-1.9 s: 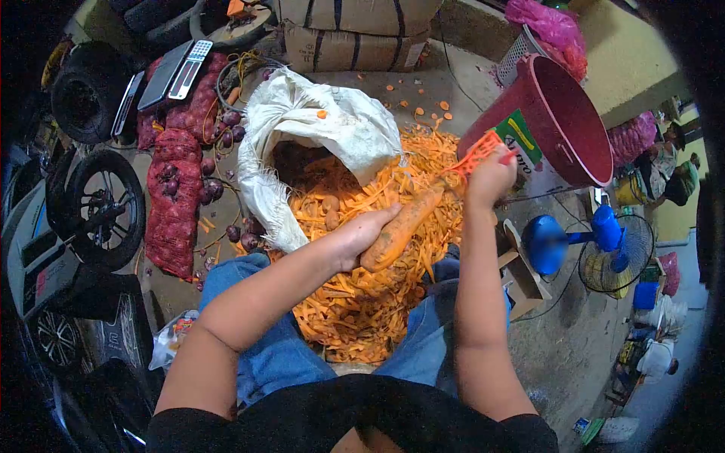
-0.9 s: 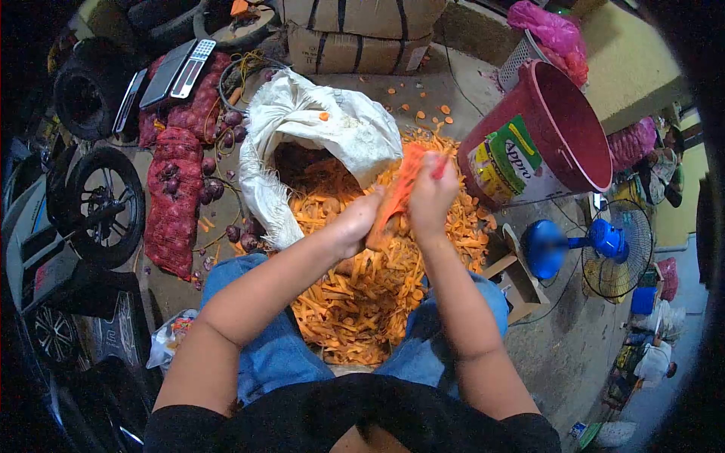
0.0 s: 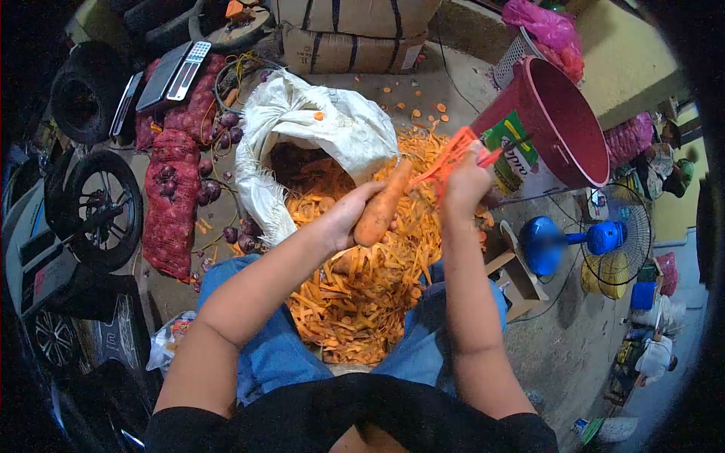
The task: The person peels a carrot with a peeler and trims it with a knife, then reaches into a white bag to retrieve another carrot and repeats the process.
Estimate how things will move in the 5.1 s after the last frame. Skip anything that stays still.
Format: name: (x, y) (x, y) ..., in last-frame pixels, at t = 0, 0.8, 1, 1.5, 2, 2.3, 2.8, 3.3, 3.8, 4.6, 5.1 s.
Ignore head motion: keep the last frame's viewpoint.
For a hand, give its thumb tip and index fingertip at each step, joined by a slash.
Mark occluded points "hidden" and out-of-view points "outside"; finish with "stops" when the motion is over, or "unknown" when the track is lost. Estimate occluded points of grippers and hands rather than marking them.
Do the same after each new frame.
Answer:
large carrot: (382, 205) (375, 226) (405, 248) (370, 195) (389, 225) (377, 200) (386, 210) (392, 221) (379, 223) (398, 221) (391, 215)
orange plastic peeler: (446, 162) (387, 192) (485, 162) (429, 161) (444, 158) (424, 160) (477, 156) (466, 156) (413, 171) (477, 153) (459, 150)
red-handled knife: (494, 155) (430, 167) (522, 165) (467, 148) (473, 153) (471, 150) (521, 153) (502, 150) (450, 154) (513, 154) (492, 151)
left hand: (381, 183)/(400, 196) (376, 184)/(395, 201) (401, 213)/(414, 232) (361, 172)/(384, 183) (392, 197)/(405, 211) (376, 180)/(394, 193) (381, 191)/(398, 205) (388, 197)/(404, 215) (386, 188)/(402, 206) (390, 198)/(405, 213) (386, 191)/(404, 205)
right hand: (472, 144)/(462, 151) (429, 151)/(424, 164) (504, 151)/(495, 155) (442, 143)/(437, 149) (464, 145)/(463, 150) (452, 141)/(449, 144) (494, 141)/(489, 145) (485, 141)/(480, 145) (442, 144)/(443, 146) (490, 142)/(488, 145) (475, 143)/(473, 148)

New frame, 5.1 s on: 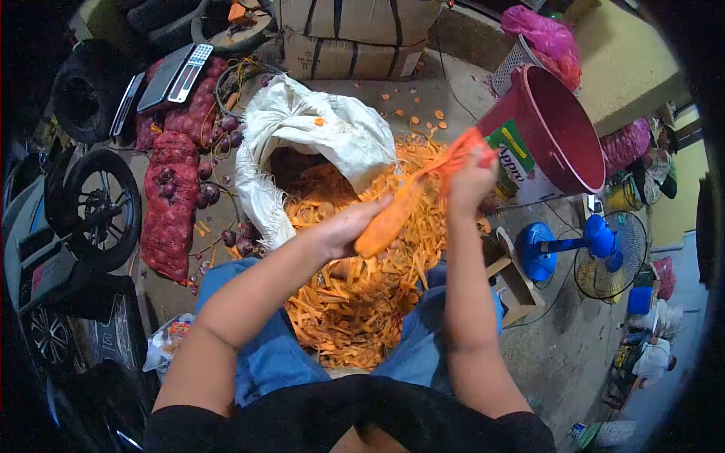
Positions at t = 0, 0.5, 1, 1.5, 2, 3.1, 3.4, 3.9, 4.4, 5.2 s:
large carrot: (390, 220) (376, 224) (369, 226) (376, 205) (389, 217) (401, 237) (371, 197) (370, 181) (358, 166) (363, 173)
orange plastic peeler: (457, 157) (406, 179) (383, 193) (414, 170) (464, 156) (493, 163) (456, 158) (439, 167) (402, 199) (389, 204)
red-handled knife: (489, 159) (443, 164) (422, 170) (461, 160) (509, 154) (533, 167) (504, 140) (480, 146) (405, 164) (398, 172)
left hand: (386, 197)/(403, 210) (380, 187)/(398, 203) (372, 182)/(393, 189) (372, 191)/(391, 205) (384, 198)/(401, 211) (392, 213)/(403, 227) (368, 180)/(383, 193) (369, 202)/(365, 182) (361, 187)/(350, 167) (364, 189)/(356, 164)
right hand: (472, 150)/(471, 155) (437, 152)/(435, 154) (410, 162)/(410, 166) (440, 152)/(437, 153) (480, 144)/(475, 147) (511, 152)/(505, 152) (476, 135)/(468, 135) (460, 140)/(453, 139) (409, 180)/(413, 171) (396, 188)/(392, 180)

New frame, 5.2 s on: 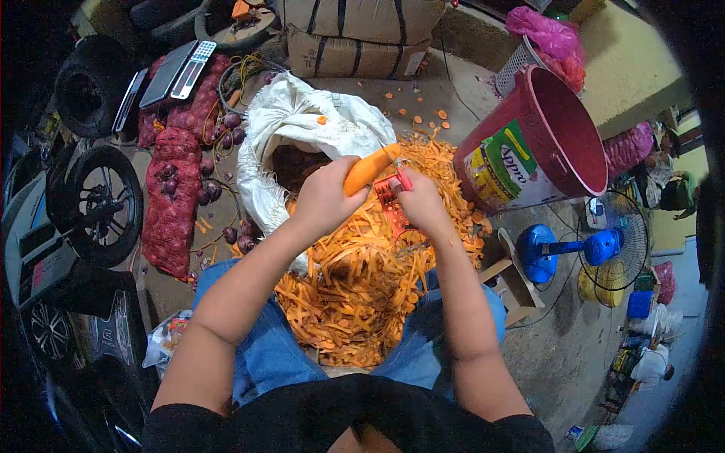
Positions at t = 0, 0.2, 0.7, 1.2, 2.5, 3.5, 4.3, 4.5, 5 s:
large carrot: (365, 172) (362, 172) (345, 179) (356, 198) (370, 228) (376, 207) (373, 226) (387, 226) (383, 223)
orange plastic peeler: (391, 204) (388, 209) (394, 194) (412, 171) (385, 192) (413, 172) (386, 193) (468, 163) (444, 163)
red-handled knife: (400, 172) (393, 174) (420, 149) (446, 150) (429, 165) (460, 157) (423, 166) (504, 160) (485, 156)
left hand: (365, 188)/(358, 163) (358, 189)/(351, 163) (366, 183)/(357, 170) (352, 172)/(370, 185) (372, 183)/(393, 195) (376, 183)/(393, 194) (374, 183)/(393, 195) (386, 196)/(399, 220) (386, 197)/(399, 215)
right hand: (398, 188)/(394, 180) (390, 193)/(385, 189) (392, 168)/(388, 170) (431, 142)/(428, 148) (410, 161)/(407, 169) (443, 148)/(437, 152) (413, 160)/(412, 163) (485, 148)/(477, 154) (473, 147)/(468, 154)

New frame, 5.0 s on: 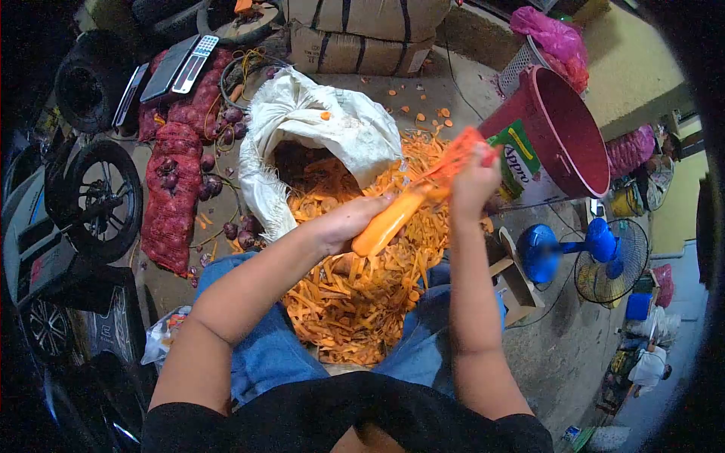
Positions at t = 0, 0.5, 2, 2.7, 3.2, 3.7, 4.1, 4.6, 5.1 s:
large carrot: (389, 221) (377, 223) (387, 190) (386, 209) (360, 181) (369, 201) (372, 195) (577, 144) hidden
orange plastic peeler: (451, 161) (410, 179) (381, 236) (407, 236) (393, 230) (401, 230) (381, 276) (369, 270) (388, 252)
red-handled knife: (492, 155) (455, 165) (405, 170) (431, 173) (396, 190) (407, 188) (358, 245) (351, 248) (363, 221)
left hand: (392, 194)/(405, 213) (384, 187)/(401, 203) (399, 199)/(396, 173) (373, 187)/(384, 193) (358, 207)/(361, 181) (369, 225)/(378, 199) (361, 220)/(366, 198) (560, 121)/(584, 103) (372, 151)/(365, 147)
right hand: (480, 146)/(474, 153) (445, 151)/(441, 155) (377, 191)/(368, 178) (401, 194)/(398, 186) (397, 202)/(400, 198) (398, 198)/(404, 194) (372, 256)/(377, 254) (363, 253)/(368, 254) (383, 237)/(388, 232)

